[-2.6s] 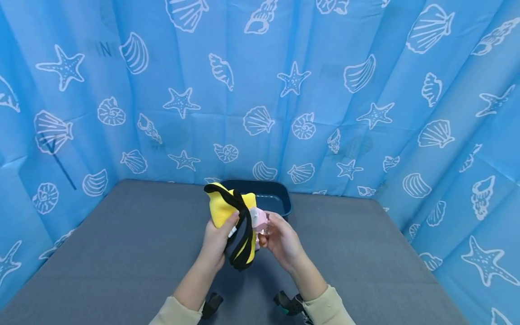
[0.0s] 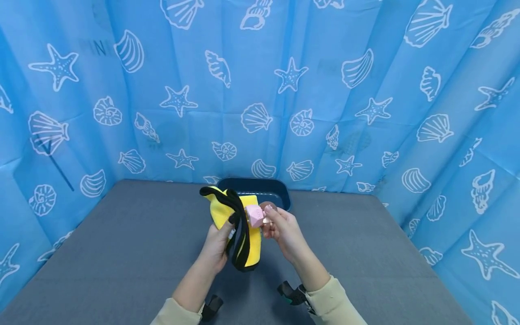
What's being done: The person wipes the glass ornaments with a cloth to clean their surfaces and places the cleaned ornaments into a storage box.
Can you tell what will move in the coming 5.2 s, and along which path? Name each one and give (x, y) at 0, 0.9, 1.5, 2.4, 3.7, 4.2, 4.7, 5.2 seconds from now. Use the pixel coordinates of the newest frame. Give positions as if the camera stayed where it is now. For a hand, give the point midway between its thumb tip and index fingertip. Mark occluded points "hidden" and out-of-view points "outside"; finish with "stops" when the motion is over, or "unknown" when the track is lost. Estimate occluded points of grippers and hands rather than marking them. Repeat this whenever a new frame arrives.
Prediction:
yellow cloth with black trim: (236, 226) (210, 222) (201, 222) (200, 223) (198, 224) stops
glass snow globe with pink base: (261, 215) (273, 199) (275, 198) (273, 203) stops
left hand: (241, 212) (211, 208) (201, 208) (198, 210) (191, 208) stops
right hand: (266, 208) (282, 189) (282, 191) (279, 199) (296, 194) (290, 204) (278, 215) (268, 222)

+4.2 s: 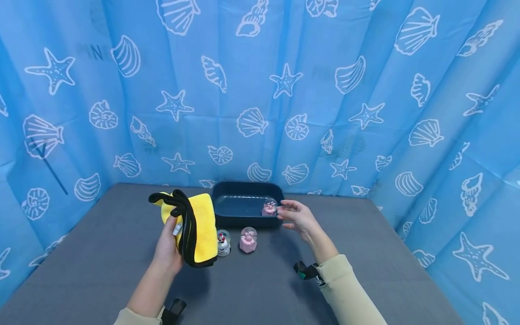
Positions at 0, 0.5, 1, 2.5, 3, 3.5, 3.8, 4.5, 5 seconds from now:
yellow cloth with black trim: (192, 226) (191, 226) (190, 226) hidden (193, 228) (198, 228) (199, 228) (205, 229) (209, 229)
glass snow globe with pink base: (248, 240) (248, 240) (248, 240) (248, 240) (248, 235) (253, 223) (255, 219) (254, 218) (245, 219)
right hand: (285, 207) (273, 218) (264, 225) (254, 247) (252, 240) (255, 226) (257, 221) (256, 220) (248, 223)

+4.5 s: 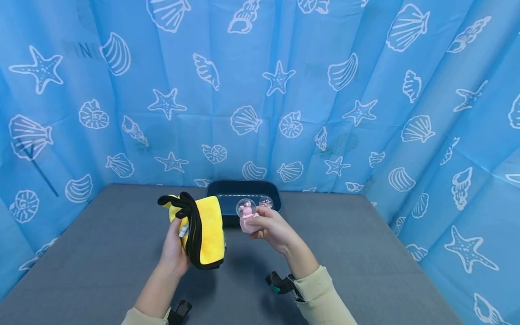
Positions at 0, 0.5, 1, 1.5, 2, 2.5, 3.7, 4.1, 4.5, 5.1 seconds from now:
yellow cloth with black trim: (199, 228) (204, 228) (206, 228) (211, 229) (212, 232) (207, 235) (209, 229) (208, 228) (206, 227) (217, 238)
glass snow globe with pink base: (248, 216) (239, 218) (236, 221) (232, 225) (231, 230) (225, 231) (229, 227) stops
left hand: (192, 213) (197, 210) (201, 208) (213, 214) (221, 220) (208, 218) (216, 223) (218, 216) (207, 215) (218, 222)
right hand: (250, 218) (242, 222) (237, 222) (231, 227) (223, 231) (222, 233) (235, 223) stops

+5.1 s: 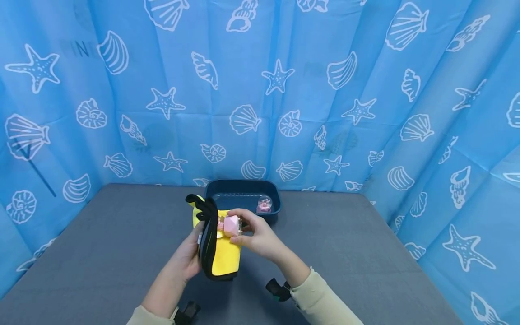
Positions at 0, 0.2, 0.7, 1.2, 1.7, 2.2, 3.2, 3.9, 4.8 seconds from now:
yellow cloth with black trim: (216, 237) (215, 238) (213, 236) (211, 237) (208, 230) (216, 229) (210, 231) (214, 235) (213, 236)
glass snow globe with pink base: (227, 226) (226, 227) (228, 224) (230, 223) (239, 217) (237, 222) (237, 222) (236, 223) (231, 234)
right hand: (232, 226) (231, 228) (233, 223) (236, 221) (247, 214) (239, 223) (246, 218) (244, 218) (233, 236)

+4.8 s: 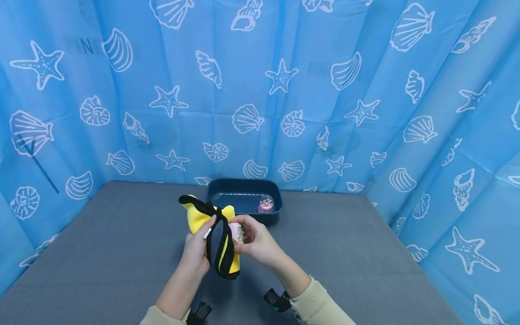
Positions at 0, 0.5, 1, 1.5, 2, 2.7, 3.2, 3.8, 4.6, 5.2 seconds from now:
yellow cloth with black trim: (215, 235) (212, 235) (221, 232) (216, 231) (210, 232) (215, 231) (215, 234) (220, 238) (212, 232) (225, 245)
glass snow globe with pink base: (233, 233) (234, 228) (241, 223) (239, 221) (236, 224) (238, 227) (237, 225) (235, 230) (243, 224) (237, 225)
left hand: (218, 216) (213, 215) (231, 224) (229, 221) (216, 217) (220, 216) (214, 216) (220, 218) (211, 213) (229, 221)
right hand: (235, 235) (242, 224) (246, 222) (244, 222) (244, 222) (240, 225) (247, 220) (237, 228) (250, 212) (240, 224)

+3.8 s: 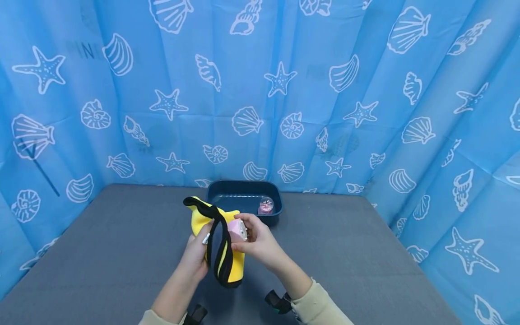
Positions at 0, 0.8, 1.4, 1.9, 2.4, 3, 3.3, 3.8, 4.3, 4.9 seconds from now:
yellow cloth with black trim: (220, 239) (212, 233) (225, 246) (217, 241) (217, 241) (214, 242) (213, 243) (209, 233) (219, 230) (226, 237)
glass snow globe with pink base: (235, 231) (243, 225) (237, 226) (234, 232) (234, 229) (236, 234) (241, 229) (248, 238) (244, 233) (245, 241)
right hand: (237, 230) (250, 213) (239, 225) (235, 231) (240, 224) (236, 228) (248, 217) (252, 222) (246, 220) (242, 227)

